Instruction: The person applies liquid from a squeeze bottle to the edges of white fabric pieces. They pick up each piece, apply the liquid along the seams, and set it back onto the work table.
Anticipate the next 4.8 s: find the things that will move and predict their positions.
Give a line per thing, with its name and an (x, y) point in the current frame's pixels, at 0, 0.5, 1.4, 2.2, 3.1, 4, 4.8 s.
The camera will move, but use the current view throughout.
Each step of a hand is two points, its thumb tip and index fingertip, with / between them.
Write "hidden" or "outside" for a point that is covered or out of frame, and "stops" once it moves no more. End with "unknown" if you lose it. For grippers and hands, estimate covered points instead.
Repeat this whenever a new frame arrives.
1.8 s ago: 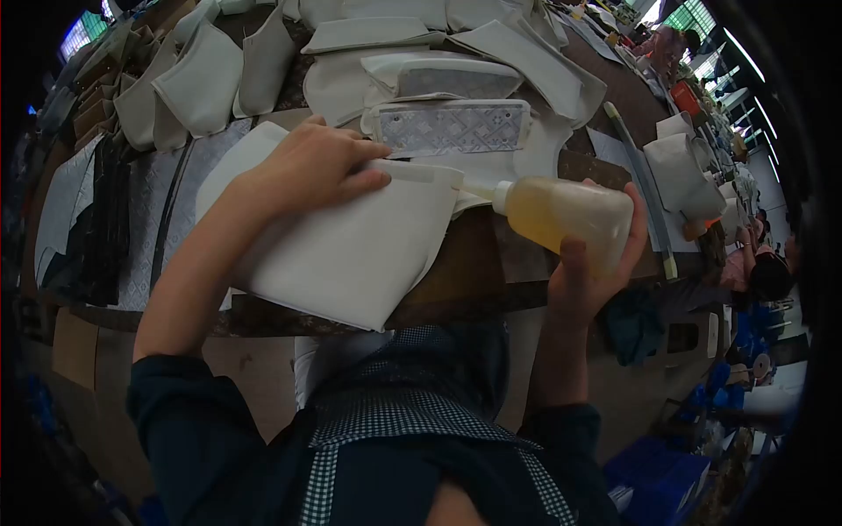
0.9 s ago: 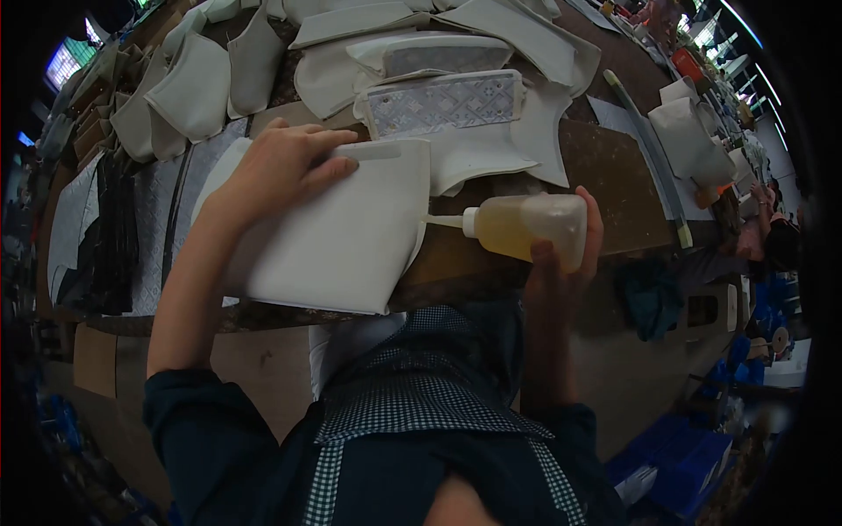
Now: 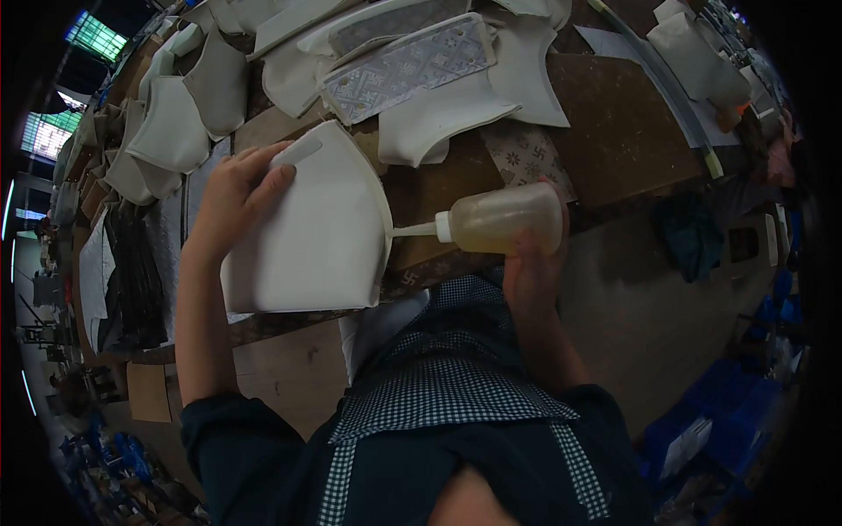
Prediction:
squeeze bottle of yellow glue: (503, 221) (469, 265) (493, 225) (490, 223) (506, 209) (460, 182) (477, 196)
white fabric bag piece: (312, 226) (312, 227) (298, 228) (293, 229) (276, 222) (283, 231) (281, 241)
left hand: (288, 169)/(289, 145) (288, 170)/(288, 146) (284, 189)/(282, 145) (263, 215)/(268, 149) (236, 243)/(243, 229) (250, 261)/(258, 247) (250, 272)/(263, 253)
right hand: (522, 233)/(545, 182) (474, 285)/(512, 216) (516, 228)/(510, 194) (511, 228)/(516, 181) (534, 215)/(538, 166) (460, 193)/(502, 142) (496, 196)/(510, 164)

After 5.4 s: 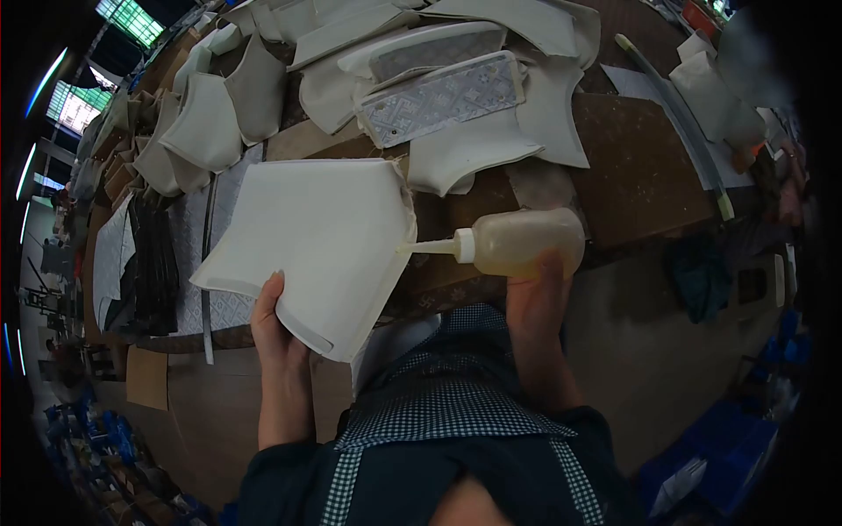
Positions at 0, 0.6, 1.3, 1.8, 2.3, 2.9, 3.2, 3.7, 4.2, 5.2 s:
squeeze bottle of yellow glue: (524, 243) (513, 282) (521, 254) (511, 261) (467, 305) (546, 271) (554, 262) (606, 185) (559, 168) (537, 189)
white fabric bag piece: (313, 250) (325, 241) (312, 244) (317, 243) (304, 264) (324, 237) (318, 222) (333, 209) (337, 213) (335, 218)
left hand: (272, 278)/(289, 258) (282, 271)/(298, 256) (269, 269)/(286, 256) (276, 267)/(291, 253) (256, 275)/(245, 258) (270, 223)/(285, 201) (316, 181)/(307, 180) (359, 147)/(340, 150) (359, 150)/(346, 145) (356, 151)/(340, 151)
right hand: (547, 252)/(551, 208) (539, 303)/(551, 231) (552, 263)/(546, 211) (536, 272)/(540, 214) (497, 312)/(485, 249) (581, 280)/(566, 230) (586, 275)/(573, 217) (636, 217)/(674, 139) (561, 198)/(647, 117) (535, 214)/(617, 138)

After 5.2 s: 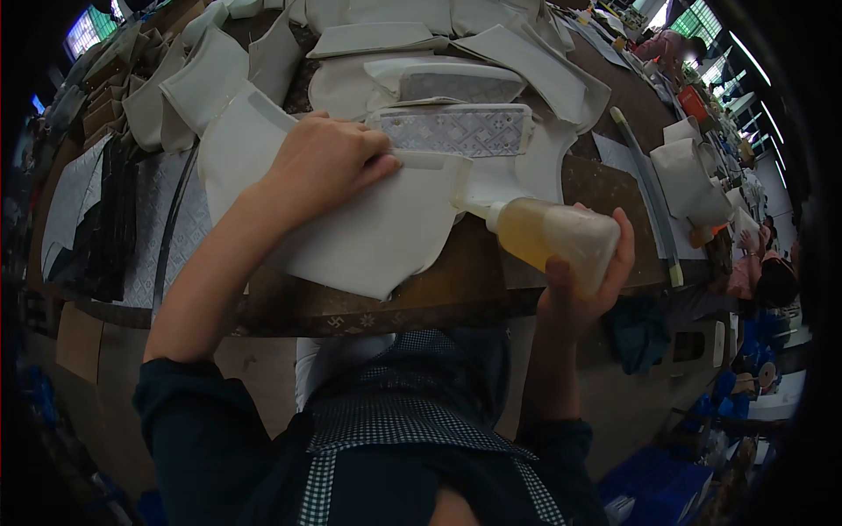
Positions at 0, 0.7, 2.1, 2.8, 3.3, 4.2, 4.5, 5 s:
squeeze bottle of yellow glue: (553, 239) (494, 294) (493, 297) (488, 296) (511, 288) (529, 288) (546, 305) (564, 321)
white fabric bag piece: (349, 221) (337, 227) (337, 226) (337, 229) (288, 235) (134, 203) stops
left hand: (391, 162)/(370, 156) (358, 152)/(336, 154) (335, 152)/(315, 156) (332, 161)/(317, 158) (295, 174)/(283, 169) (213, 120)/(204, 93) (393, 131)/(376, 112) (491, 203)/(499, 184)
right hand: (555, 260)/(619, 212) (467, 309)/(554, 282) (480, 312)/(544, 284) (491, 311)/(534, 276) (505, 313)/(526, 292) (551, 301)/(544, 272) (572, 318)/(564, 287) (590, 337)/(583, 301)

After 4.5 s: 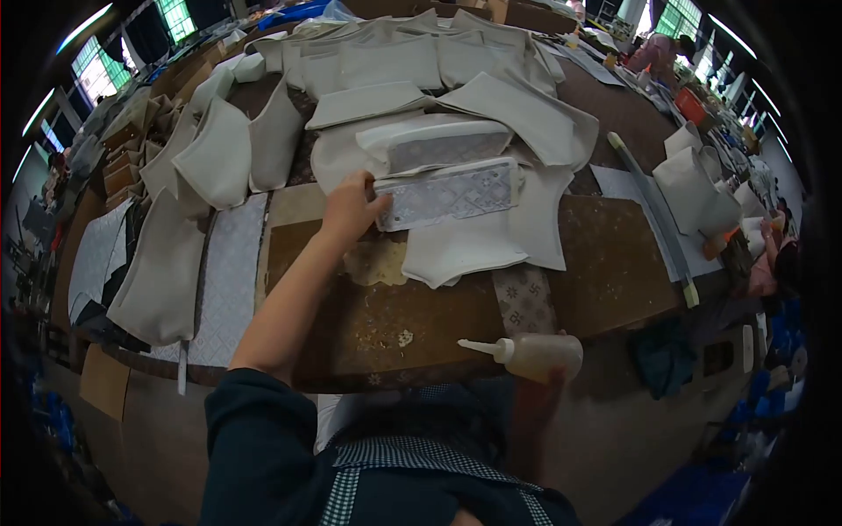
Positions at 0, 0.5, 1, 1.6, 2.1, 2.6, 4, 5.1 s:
squeeze bottle of yellow glue: (542, 356) (559, 371) (549, 363) (541, 357) (544, 354) (474, 307) (468, 307) (477, 343)
white fabric bag piece: (460, 247) (485, 239) (307, 253) (367, 309) (329, 312) (318, 320) stops
left hand: (386, 201)/(369, 183) (480, 264)/(487, 244) (191, 266)/(199, 261) (318, 328)/(324, 318) (296, 326)/(305, 314) (289, 336)/(292, 321) stops
right hand: (565, 368)/(562, 335) (585, 385)/(580, 348) (575, 376)/(566, 338) (570, 371)/(561, 328) (569, 368)/(569, 327) (466, 324)/(521, 277) (469, 319)/(508, 268) (490, 350)/(505, 309)

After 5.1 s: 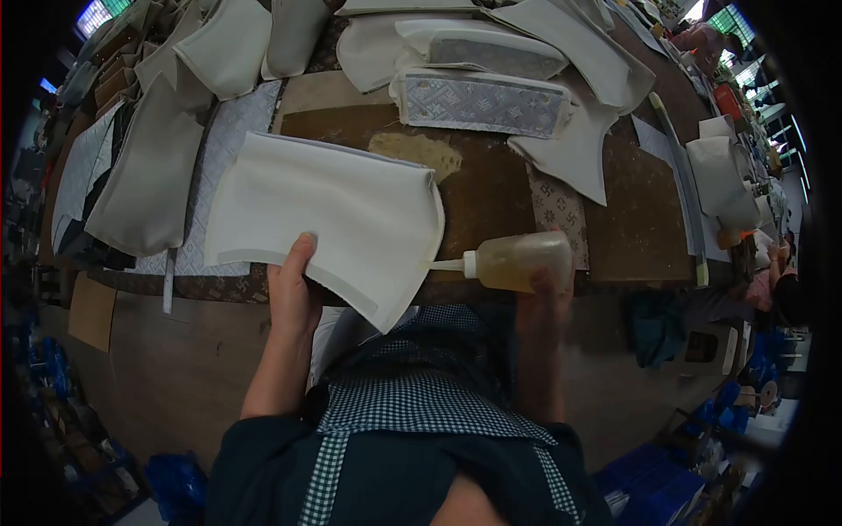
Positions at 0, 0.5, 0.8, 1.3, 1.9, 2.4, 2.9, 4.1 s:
squeeze bottle of yellow glue: (521, 263) (489, 302) (535, 278) (514, 298) (537, 278) (563, 281) (617, 267) (614, 161)
white fabric bag piece: (331, 220) (335, 218) (334, 218) (335, 215) (330, 216) (338, 195) (368, 180) (405, 175)
left hand: (304, 237)/(304, 222) (304, 235)/(304, 220) (303, 233)/(303, 219) (303, 229)/(302, 214) (291, 226)/(284, 209) (282, 222)/(282, 181) (348, 134)/(366, 112) (409, 124)/(439, 113)
right hand: (538, 273)/(552, 232) (511, 312)/(511, 265) (560, 291)/(559, 243) (543, 309)/(545, 250) (556, 292)/(575, 233) (592, 298)/(589, 244) (649, 297)/(652, 227) (627, 166)/(664, 124)

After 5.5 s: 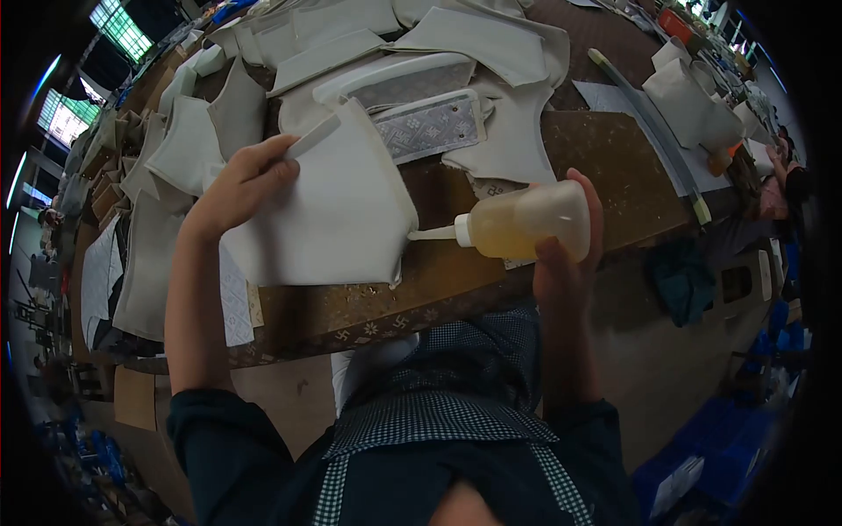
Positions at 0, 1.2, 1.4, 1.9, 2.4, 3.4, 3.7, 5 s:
squeeze bottle of yellow glue: (526, 224) (531, 258) (527, 252) (523, 238) (546, 239) (477, 242) (467, 250) (497, 254)
white fabric bag piece: (326, 210) (305, 215) (301, 220) (301, 220) (274, 254) (307, 264) stops
left hand: (294, 165)/(305, 153) (234, 155)/(262, 140) (231, 158)/(259, 144) (237, 155)/(263, 151) (220, 197)/(228, 196) (272, 283)/(286, 272) (272, 284)/(285, 273) (275, 273)/(294, 260)
right hand: (543, 240)/(571, 171) (549, 304)/(599, 184) (552, 286)/(582, 179) (549, 250)/(557, 183) (574, 246)/(566, 198) (480, 254)/(519, 210) (461, 268)/(505, 217) (511, 261)/(527, 231)

